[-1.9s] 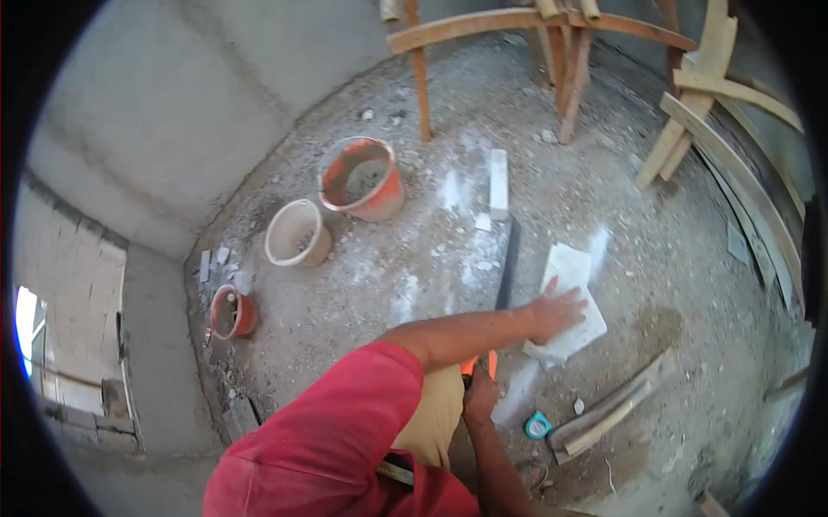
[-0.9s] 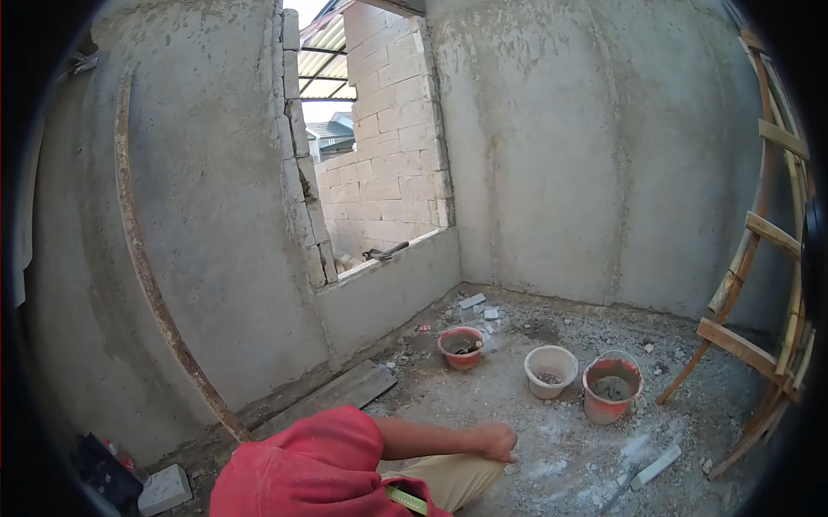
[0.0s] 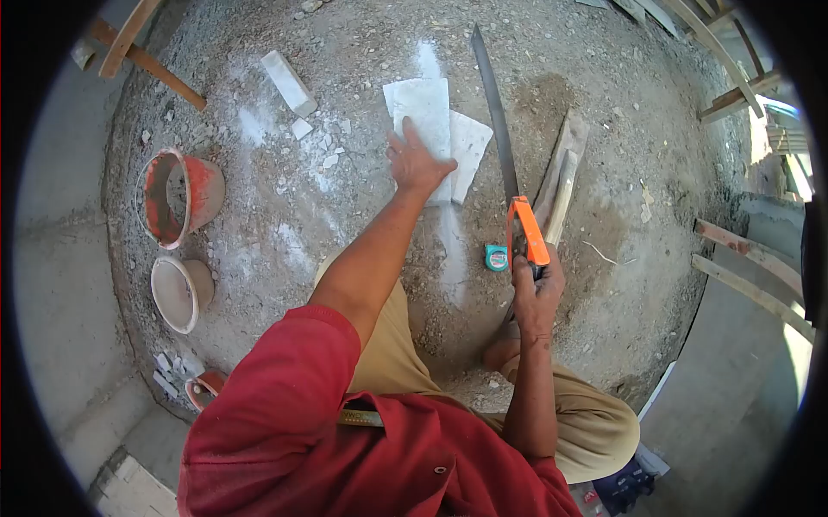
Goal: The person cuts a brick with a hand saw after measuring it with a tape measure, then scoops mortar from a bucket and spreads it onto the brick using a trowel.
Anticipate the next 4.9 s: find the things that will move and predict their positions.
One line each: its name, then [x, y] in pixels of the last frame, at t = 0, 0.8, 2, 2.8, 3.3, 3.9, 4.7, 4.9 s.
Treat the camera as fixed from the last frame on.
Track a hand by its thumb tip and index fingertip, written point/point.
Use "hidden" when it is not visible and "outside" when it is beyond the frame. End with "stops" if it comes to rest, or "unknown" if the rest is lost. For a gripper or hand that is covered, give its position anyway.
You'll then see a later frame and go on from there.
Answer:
hand saw with orange handle: [508, 174] [479, 167] [470, 117] [482, 159] [478, 103] [486, 176] [475, 148] [480, 175]
large white brick: [423, 136] [443, 121] [443, 118] [469, 114] [469, 104] [469, 107] [445, 116] [442, 117]
left hand: [455, 162]/[404, 119] [444, 126]/[421, 102] [445, 124]/[431, 103] [448, 123]/[442, 101] stops
right hand: [521, 258]/[525, 253] [484, 255]/[500, 239] [474, 197]/[488, 193] [471, 232]/[488, 224] [465, 187]/[483, 178] [474, 262]/[490, 254] [477, 225]/[487, 227] [481, 243]/[489, 244]

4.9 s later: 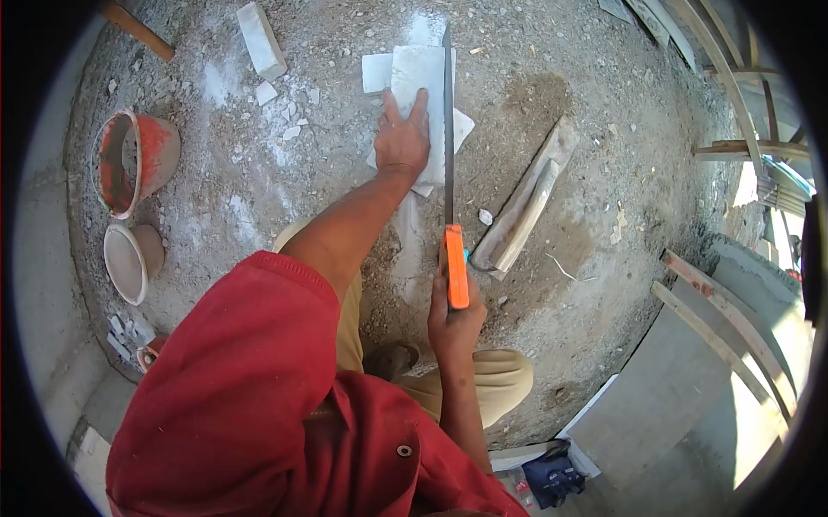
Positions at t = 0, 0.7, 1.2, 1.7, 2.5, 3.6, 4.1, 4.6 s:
hand saw with orange handle: [450, 187] [446, 214] [440, 241] [440, 218] [456, 205] [456, 149] [456, 191] [440, 253]
right hand: [437, 264]/[446, 266] [430, 302]/[438, 300] [424, 326]/[431, 326] [423, 295]/[432, 292] [431, 302]/[457, 277] [450, 233]/[466, 235] [439, 281]/[457, 278] [422, 346]/[434, 346]

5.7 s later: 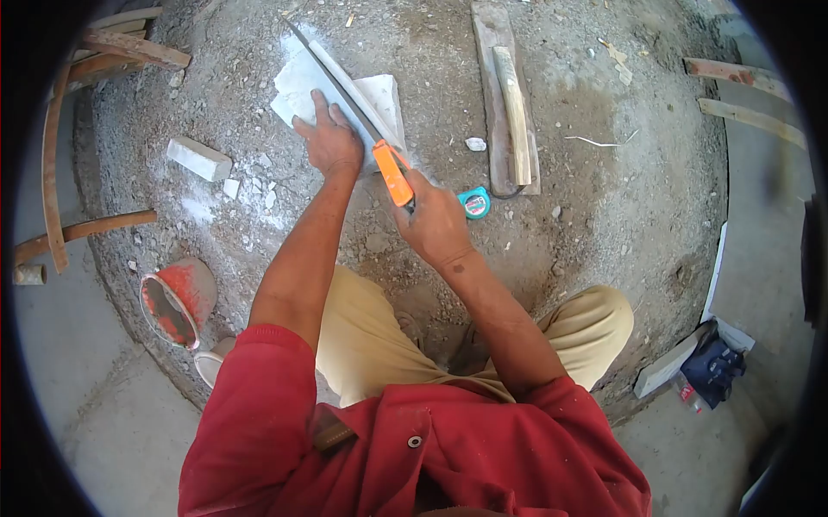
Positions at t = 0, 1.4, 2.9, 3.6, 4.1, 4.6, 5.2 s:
hand saw with orange handle: [366, 125] [402, 171] [402, 156] [424, 188] [427, 193] [396, 143] [416, 175]
right hand: [410, 222]/[420, 206] [434, 278]/[448, 267] [444, 242]/[459, 238] [468, 282]/[474, 267] [463, 271]/[465, 253] [440, 238]/[446, 227] [457, 272]/[460, 262]

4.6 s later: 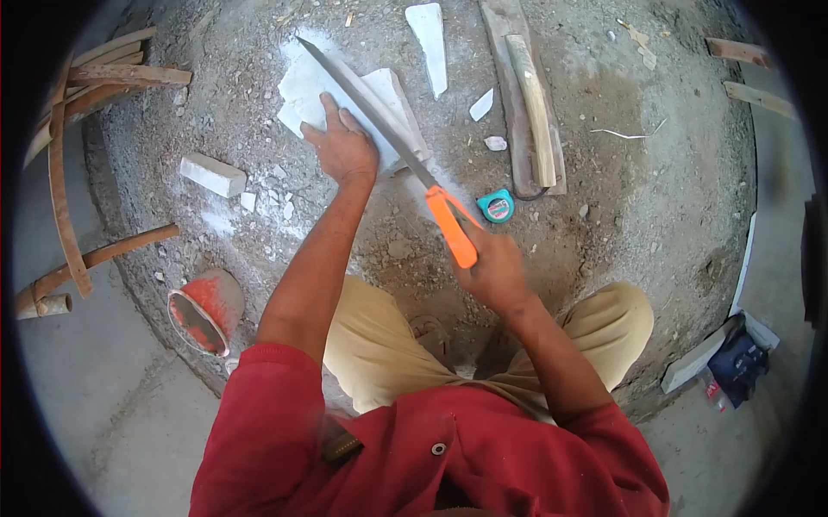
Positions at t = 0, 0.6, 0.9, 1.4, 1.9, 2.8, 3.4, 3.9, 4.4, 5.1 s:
hand saw with orange handle: [406, 155] [432, 193] [395, 140] [430, 191] [451, 216] [434, 189] [412, 163] [458, 219] [446, 200] [456, 210]
right hand: [459, 255]/[465, 243] [477, 291]/[480, 281] [445, 233]/[449, 221] [473, 292]/[481, 282] [486, 300]/[491, 290] [470, 278]/[476, 266] [460, 259]/[467, 251] [489, 301]/[495, 290] [481, 278]/[483, 265] [490, 291]/[495, 281]

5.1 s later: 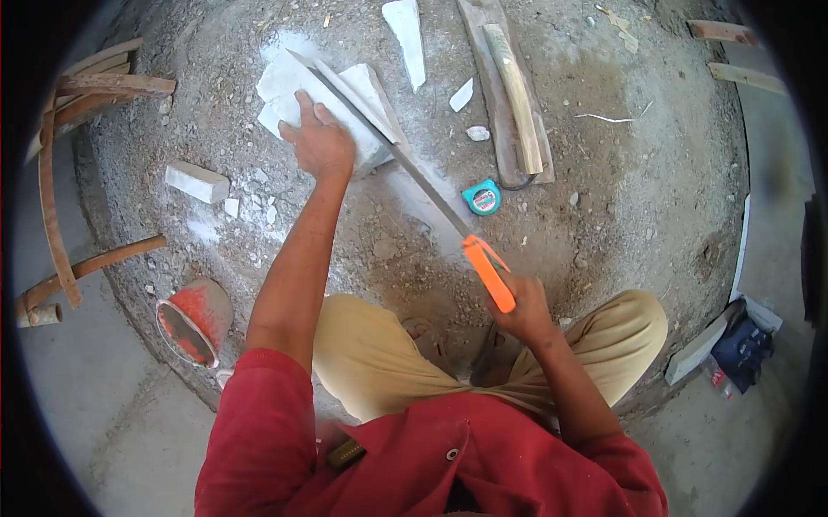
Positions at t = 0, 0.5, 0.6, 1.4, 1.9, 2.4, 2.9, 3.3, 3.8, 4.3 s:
hand saw with orange handle: [436, 196] [425, 192] [398, 159] [584, 203] [574, 209] [557, 209] stops
large white brick: [318, 111] [318, 110] [318, 111] [325, 122] [328, 129] [336, 142] stops
turquoise tape measure: [481, 198] [481, 198] [481, 198] [481, 198] [481, 198] [479, 200] [402, 228] [354, 229] [393, 136] [398, 122]
left hand: [319, 105]/[298, 91] [319, 107]/[298, 93] [318, 105]/[297, 92] [282, 153]/[316, 96] [354, 155]/[342, 98] [423, 205]/[409, 165] [395, 215]/[398, 204] [351, 210]/[352, 200] [257, 177]/[264, 181] [270, 172]/[269, 176]
right hand: [479, 284]/[484, 274] [482, 279]/[486, 271] [462, 239]/[468, 230] [558, 251]/[567, 248] [529, 262]/[545, 243] [469, 211]/[489, 177] [383, 245]/[408, 209] [368, 237]/[359, 188] [419, 126]/[393, 102] [422, 116]/[399, 96]

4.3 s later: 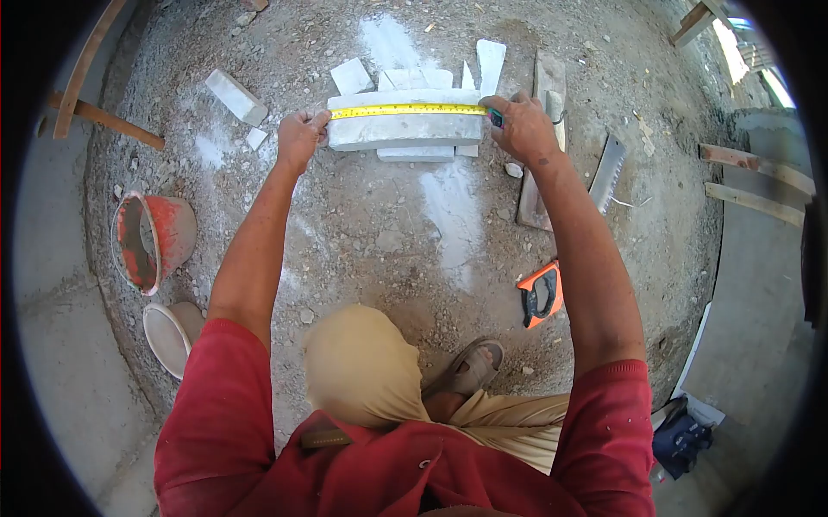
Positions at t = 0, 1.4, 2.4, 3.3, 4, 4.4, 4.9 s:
hand saw with orange handle: [589, 213] [582, 233] [483, 193] [484, 186] [497, 170] [497, 193] [490, 155]
large white brick: [405, 120] [406, 119] [398, 120] [399, 108] [392, 104] [397, 103] [407, 112]
turquoise tape measure: [494, 115] [475, 260] stops
left hand: [331, 113]/[324, 119] [459, 105]/[432, 89] [455, 102]/[434, 88] [429, 131]/[437, 73] [444, 73]/[427, 69] [443, 73]/[428, 72] [450, 133]/[441, 79]
right hand: [495, 128]/[485, 105] [516, 298]/[538, 285] [491, 298]/[500, 287] [499, 289]/[504, 281] [523, 265]/[526, 259] [514, 296]/[523, 287] [503, 243]/[514, 240]

